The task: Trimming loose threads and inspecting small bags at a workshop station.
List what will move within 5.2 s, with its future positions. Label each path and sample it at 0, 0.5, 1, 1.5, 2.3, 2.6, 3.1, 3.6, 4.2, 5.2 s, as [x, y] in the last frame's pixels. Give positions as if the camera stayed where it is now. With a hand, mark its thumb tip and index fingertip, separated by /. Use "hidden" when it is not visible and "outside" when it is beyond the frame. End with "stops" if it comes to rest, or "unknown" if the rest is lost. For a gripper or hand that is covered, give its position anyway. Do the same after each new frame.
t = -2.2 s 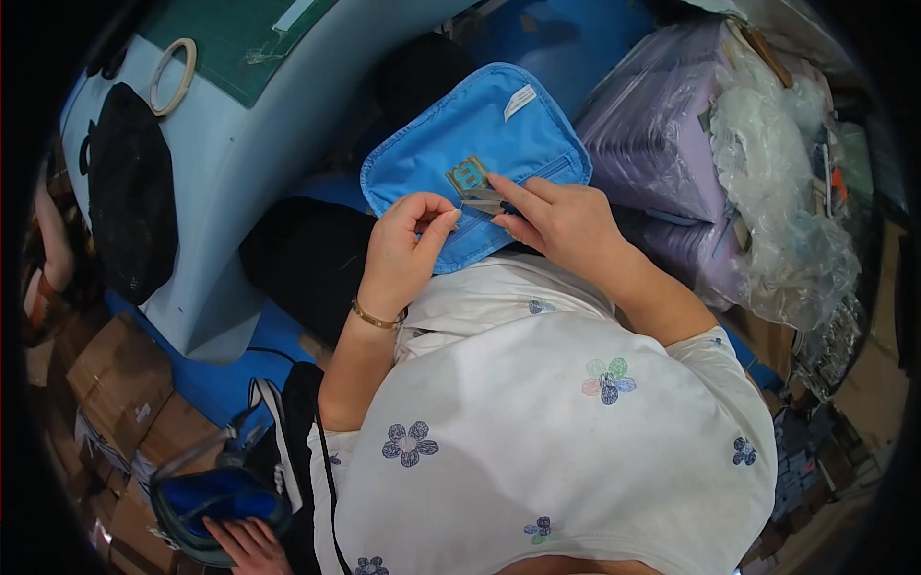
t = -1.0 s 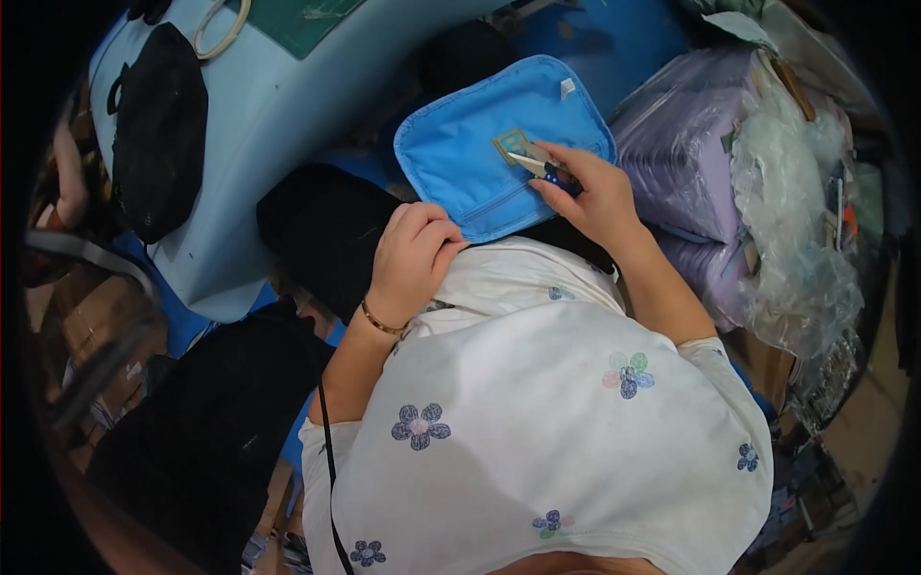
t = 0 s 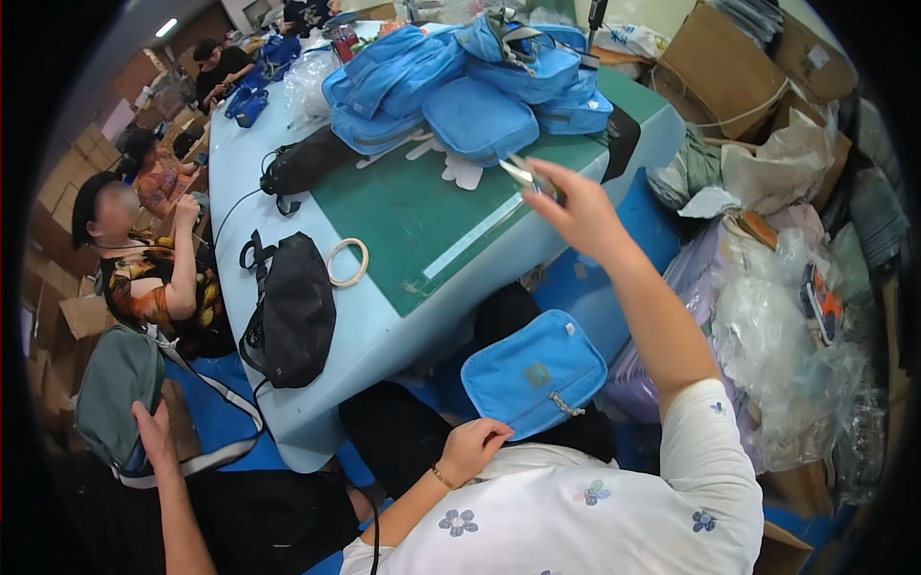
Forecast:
light blue zippered pouch: [534, 374] [514, 374] [530, 371] [528, 372] [530, 373] [530, 375] [526, 378] [529, 375] [529, 384] [540, 382]
blue-handled thread snips: [532, 178] [542, 348] [542, 433] [533, 434] [599, 339] [579, 391] [609, 340] [612, 341] [522, 236] [455, 209]
left hand: [507, 437]/[504, 433] [504, 428]/[497, 425] [510, 420]/[501, 409] [512, 419]/[501, 408] [470, 384]/[459, 369] [489, 401]/[468, 374] [485, 411]/[465, 376] [458, 389]/[459, 380] [470, 404]/[464, 384] [500, 392]/[501, 385]
right hand: [530, 202]/[534, 168] [547, 368]/[535, 339] [549, 446]/[541, 421] [541, 444]/[535, 422] [596, 342]/[599, 343] [570, 403]/[586, 383] [599, 354]/[610, 338] [598, 346]/[602, 342] [523, 252]/[527, 227] [578, 358]/[574, 349]

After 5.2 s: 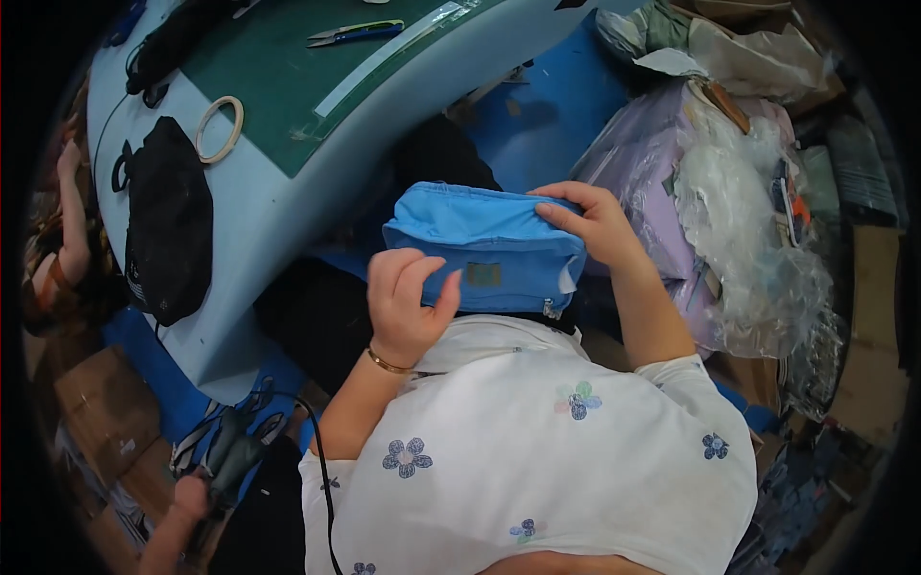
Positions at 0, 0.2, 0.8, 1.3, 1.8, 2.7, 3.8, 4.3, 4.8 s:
light blue zippered pouch: [486, 247] [474, 248] [447, 227] [457, 242] [471, 235] [468, 226] [479, 230] [475, 236] [461, 246]
blue-handled thread snips: [357, 32] [357, 32] [357, 32] [357, 32] [353, 35] [530, 253] [512, 242] [532, 182] [516, 223]
left hand: [436, 266]/[437, 258] [442, 239]/[451, 238] [459, 238]/[465, 215] [423, 221]/[415, 194] [466, 259]/[452, 214] [461, 250]/[462, 237] [466, 253]/[469, 239] [448, 238]/[458, 226] [479, 306]/[467, 282]
right hand: [537, 217]/[528, 203] [532, 244]/[529, 224] [467, 229]/[472, 211] [515, 183]/[504, 187] [364, 28]/outside [525, 279]/[515, 233] [523, 264]/[509, 219] [507, 217]/[522, 184] [497, 247]/[502, 220]

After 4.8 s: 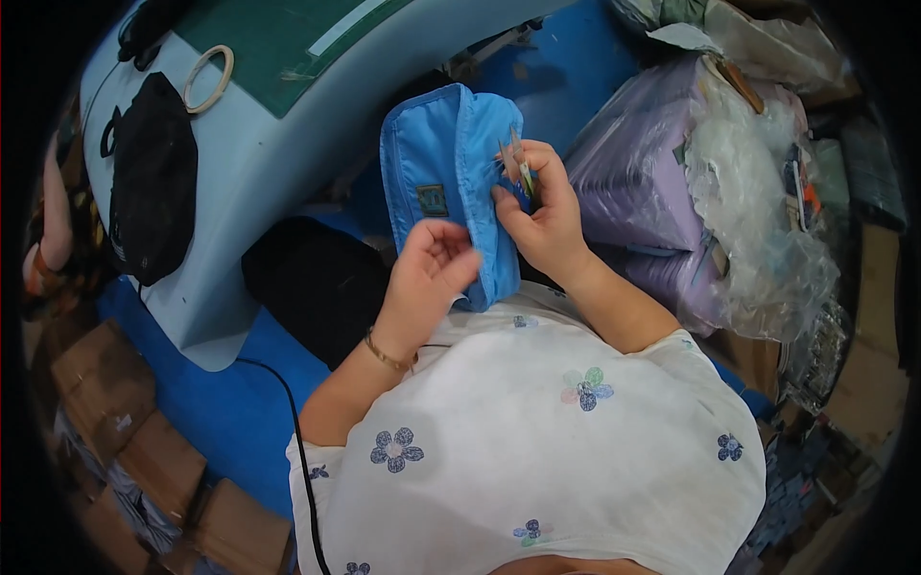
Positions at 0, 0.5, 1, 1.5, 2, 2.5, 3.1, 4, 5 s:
light blue zippered pouch: [460, 191] [456, 187] [458, 186] [457, 185] [438, 189] [472, 197] [472, 181] [492, 192] [490, 191]
blue-handled thread snips: [521, 170] [516, 240] [512, 243] [534, 215] [677, 132] [496, 166] [527, 178] [528, 180] [540, 171]
left hand: [478, 256]/[466, 230] [465, 260]/[459, 241] [474, 264]/[465, 232] [470, 261]/[464, 232] [421, 252]/[425, 212] [452, 259]/[459, 214] [437, 150]/[445, 158] [453, 164]/[468, 164] [444, 165]/[468, 162]
right hand: [500, 194]/[507, 164] [520, 260]/[513, 210] [518, 265]/[514, 217] [521, 244]/[528, 204] [634, 142]/[642, 135] [486, 191]/[502, 163] [523, 206]/[524, 155] [539, 200]/[526, 156] [540, 203]/[538, 142]

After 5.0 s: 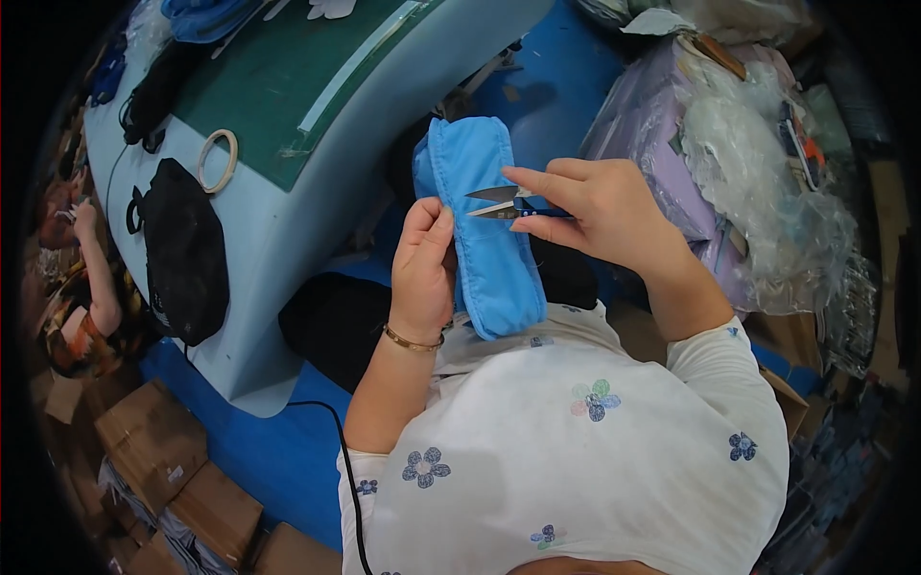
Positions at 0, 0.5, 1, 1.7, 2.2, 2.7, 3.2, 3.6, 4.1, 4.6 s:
light blue zippered pouch: [482, 227] [485, 229] [476, 226] [467, 225] [474, 222] [474, 228] [473, 228] [454, 219] [443, 228] [439, 234]
blue-handled thread snips: [515, 203] [505, 211] [500, 217] [510, 183] [527, 186] [532, 185] [527, 194] [502, 194] [508, 246] [490, 217]
left hand: [437, 211]/[458, 205] [447, 214]/[461, 205] [433, 212]/[452, 199] [449, 220]/[448, 185] [474, 218]/[482, 189] [464, 205]/[462, 198] [463, 214]/[460, 207] [509, 290]/[476, 283] [510, 316]/[467, 287] [466, 268]/[433, 259]
right hand: [527, 230]/[512, 175] [518, 229]/[508, 189] [505, 235]/[504, 203] [486, 215]/[494, 188] [504, 222]/[515, 189] [536, 213]/[531, 163] [536, 214]/[533, 178] [484, 235]/[492, 201] [503, 286]/[503, 252] [472, 250]/[474, 215]

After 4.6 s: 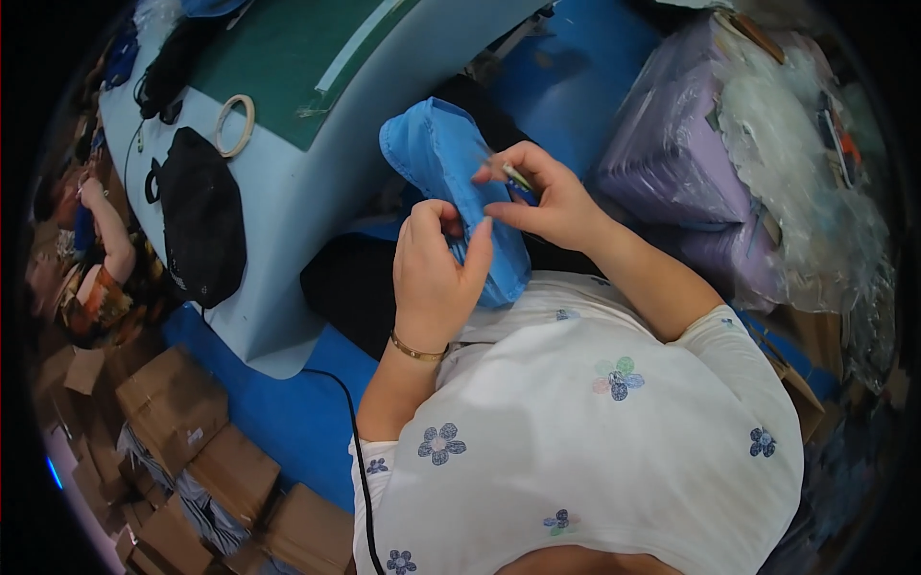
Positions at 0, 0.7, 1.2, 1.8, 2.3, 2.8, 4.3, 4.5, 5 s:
light blue zippered pouch: [460, 194] [453, 200] [450, 201] [454, 203] [451, 201] [456, 200] [442, 204] [447, 203] [455, 188]
blue-handled thread snips: [514, 178] [490, 145] [484, 205] [486, 172] [497, 194] [488, 186] [514, 236] [507, 241] [508, 241]
left hand: [488, 230]/[454, 220] [425, 192]/[424, 190] [416, 191]/[425, 186] [426, 193]/[433, 188] [425, 186]/[432, 188] [433, 180]/[441, 184] [473, 280]/[436, 251] [462, 270]/[443, 252] [477, 268]/[466, 245]
right hand: [495, 211]/[497, 175] [477, 175]/[475, 126] [491, 231]/[476, 192] [488, 195]/[482, 158] [497, 211]/[484, 185] [487, 209]/[476, 180] [510, 263]/[512, 229] [504, 274]/[505, 235] [490, 259]/[493, 232]

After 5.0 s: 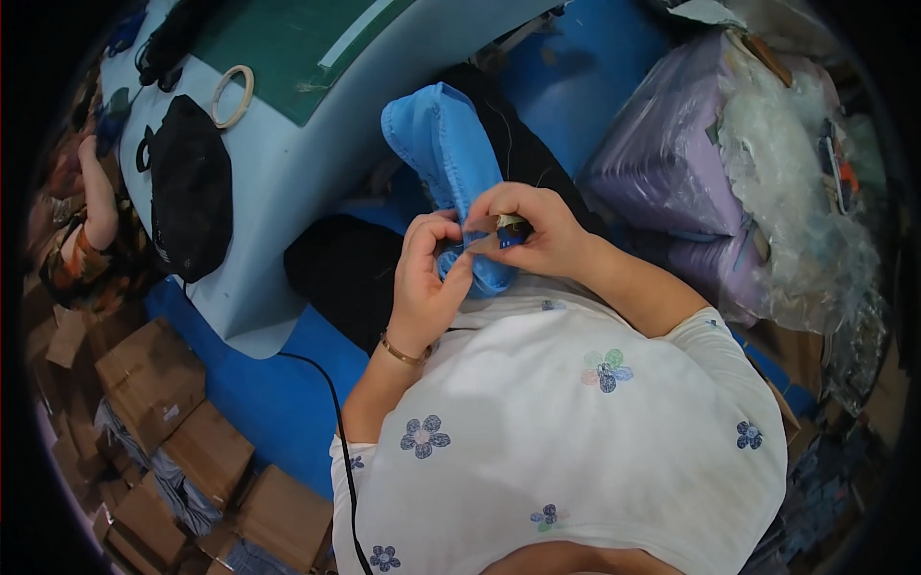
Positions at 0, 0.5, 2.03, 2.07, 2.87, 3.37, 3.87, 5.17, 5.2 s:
light blue zippered pouch: [453, 175] [457, 185] [465, 184] [465, 184] [468, 184] [466, 182] [465, 181] [477, 175] [478, 175]
blue-handled thread snips: [502, 233] [531, 192] [521, 223] [521, 224] [529, 239] [536, 233] [533, 229] [550, 178] [552, 179]
left hand: [468, 257]/[460, 233] [469, 247]/[459, 233] [471, 243]/[477, 230] [471, 242]/[477, 231] [478, 245]/[480, 235] [481, 247]/[470, 232] [483, 239]/[469, 227] [526, 273]/[497, 244] [528, 274]/[502, 246]
right hand: [482, 250]/[488, 222] [521, 222]/[519, 184] [529, 236]/[509, 201] [530, 236]/[509, 201] [543, 249]/[521, 216] [551, 249]/[533, 210] [551, 247]/[532, 206] [523, 217]/[541, 192] [524, 219]/[543, 194]

